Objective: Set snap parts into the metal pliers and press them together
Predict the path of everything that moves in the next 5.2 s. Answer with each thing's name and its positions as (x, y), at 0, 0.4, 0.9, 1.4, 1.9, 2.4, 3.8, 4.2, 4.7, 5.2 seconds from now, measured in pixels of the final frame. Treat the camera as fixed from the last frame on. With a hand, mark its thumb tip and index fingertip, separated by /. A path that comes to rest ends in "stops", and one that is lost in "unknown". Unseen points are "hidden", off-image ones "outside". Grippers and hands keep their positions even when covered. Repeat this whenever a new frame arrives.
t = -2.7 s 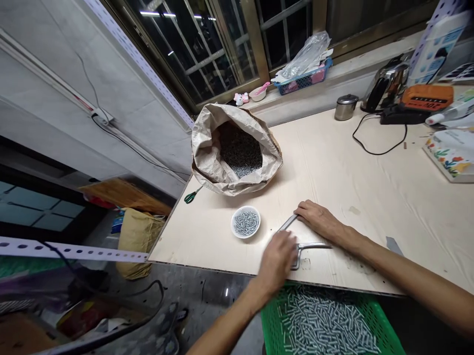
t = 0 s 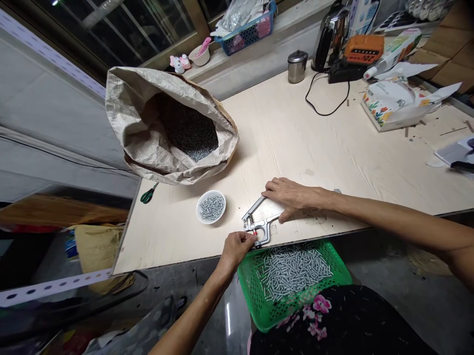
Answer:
silver metal snap pliers: (260, 223) (264, 213) (269, 210) (256, 218) (255, 218) (255, 219) (254, 217) (255, 218) (253, 219) (253, 221)
left hand: (259, 234)/(253, 246) (269, 227)/(265, 216) (274, 211)/(272, 209) (278, 231)/(282, 221) (247, 224)/(242, 230) (244, 232)/(243, 230) (249, 226)/(247, 231) (252, 225)/(244, 235) (251, 228)/(246, 237) (247, 232)/(246, 238)
right hand: (280, 221)/(268, 200) (278, 221)/(273, 207) (276, 206)/(279, 209) (273, 192)/(276, 195) (270, 187)/(271, 191) (271, 189)/(270, 193) (271, 213)/(272, 221) (271, 215)/(272, 221) (272, 216)/(273, 223) (271, 218)/(271, 223)

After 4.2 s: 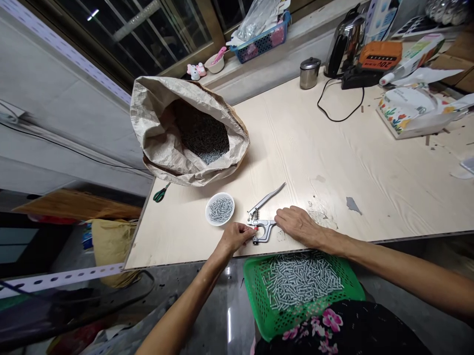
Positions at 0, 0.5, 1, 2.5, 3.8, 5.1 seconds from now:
silver metal snap pliers: (264, 222) (262, 223) (261, 225) (263, 228) (263, 228) (269, 211)
left hand: (260, 230)/(252, 239) (259, 233)/(254, 241) (255, 236)/(254, 242) (258, 242)/(252, 253) (257, 244)/(255, 243) (250, 244)/(250, 251)
right hand: (280, 220)/(281, 226) (281, 221)/(282, 228) (280, 224)/(279, 229) (281, 228)/(278, 213) (285, 206)/(277, 205) (282, 204)/(281, 206)

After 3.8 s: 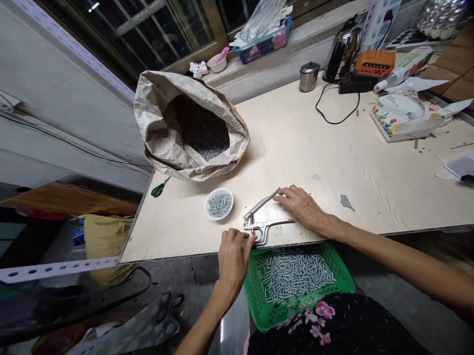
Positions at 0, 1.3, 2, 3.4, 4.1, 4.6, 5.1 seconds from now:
silver metal snap pliers: (260, 223) (266, 208) (264, 206) (262, 205) (261, 205) (260, 207) (260, 213)
left hand: (254, 237)/(251, 237) (247, 239)/(247, 246) (213, 198)/(217, 197) (217, 207)/(218, 209) (254, 216)/(254, 221) (256, 217)/(255, 222) (261, 225)/(257, 230)
right hand: (281, 202)/(274, 201) (279, 201)/(277, 203) (278, 201)/(277, 203) (277, 200)/(275, 202) (278, 199)/(278, 203) (278, 200)/(277, 204) (276, 207)/(279, 210)

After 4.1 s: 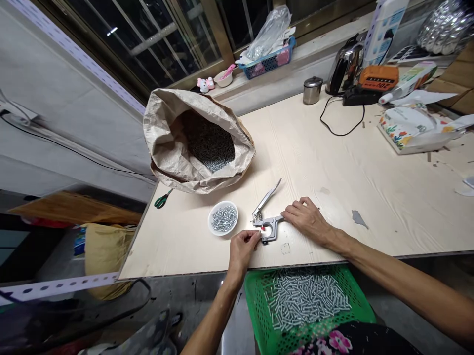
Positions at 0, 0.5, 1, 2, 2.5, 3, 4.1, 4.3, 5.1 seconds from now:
silver metal snap pliers: (268, 219) (267, 221) (268, 228) (271, 233) (284, 221) (274, 229) (262, 233) stops
left hand: (262, 231)/(261, 236) (263, 232)/(262, 237) (269, 241)/(265, 246) (265, 244)/(263, 251) (287, 226)/(285, 216) (266, 229)/(264, 221) (247, 248)/(250, 253) (250, 248)/(251, 241) (223, 213)/(225, 216)
right hand: (287, 214)/(286, 218) (287, 215)/(286, 219) (285, 221)/(287, 225) (290, 231)/(287, 214) (290, 222)/(288, 218) (293, 222)/(285, 205) (285, 205)/(280, 211) stops

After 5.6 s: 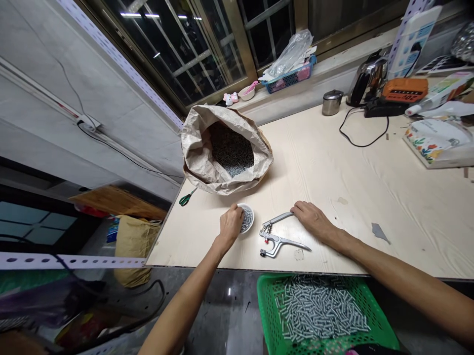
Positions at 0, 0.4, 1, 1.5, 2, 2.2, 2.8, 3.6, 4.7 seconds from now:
silver metal snap pliers: (276, 236) (276, 236) (281, 235) (281, 233) (283, 240) (283, 240) (284, 241) (294, 232) (276, 237)
left hand: (241, 212)/(243, 213) (251, 228)/(253, 225) (272, 241)/(270, 245) (277, 242)/(273, 245) (282, 254)/(276, 257) (283, 254)/(276, 258) (282, 254)/(275, 259) (297, 237)/(296, 234) (265, 244)/(264, 250)
right hand: (303, 211)/(295, 215) (293, 227)/(291, 223) (299, 231)/(301, 238) (300, 231)/(301, 240) (300, 235)/(302, 241) (298, 248)/(293, 229) (301, 246)/(293, 219) (300, 233)/(304, 235) (302, 208)/(299, 213)

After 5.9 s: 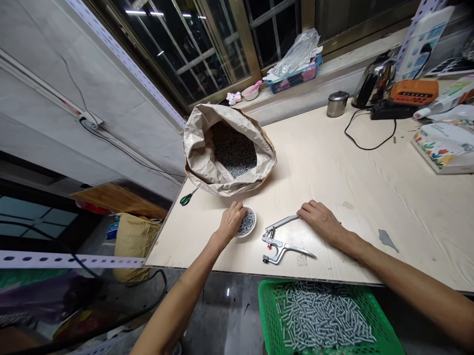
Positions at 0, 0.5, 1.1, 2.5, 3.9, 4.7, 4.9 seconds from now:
left hand: (244, 213)/(247, 214) (261, 235)/(262, 239) (274, 250)/(270, 255) (279, 262)/(271, 265) (305, 259)/(309, 255) (268, 247)/(268, 254) (289, 271)/(286, 267)
right hand: (305, 214)/(301, 218) (297, 224)/(297, 223) (301, 243)/(300, 249) (303, 256)/(290, 221) (302, 215)/(301, 219) (299, 211)/(298, 216) (300, 212)/(299, 217)

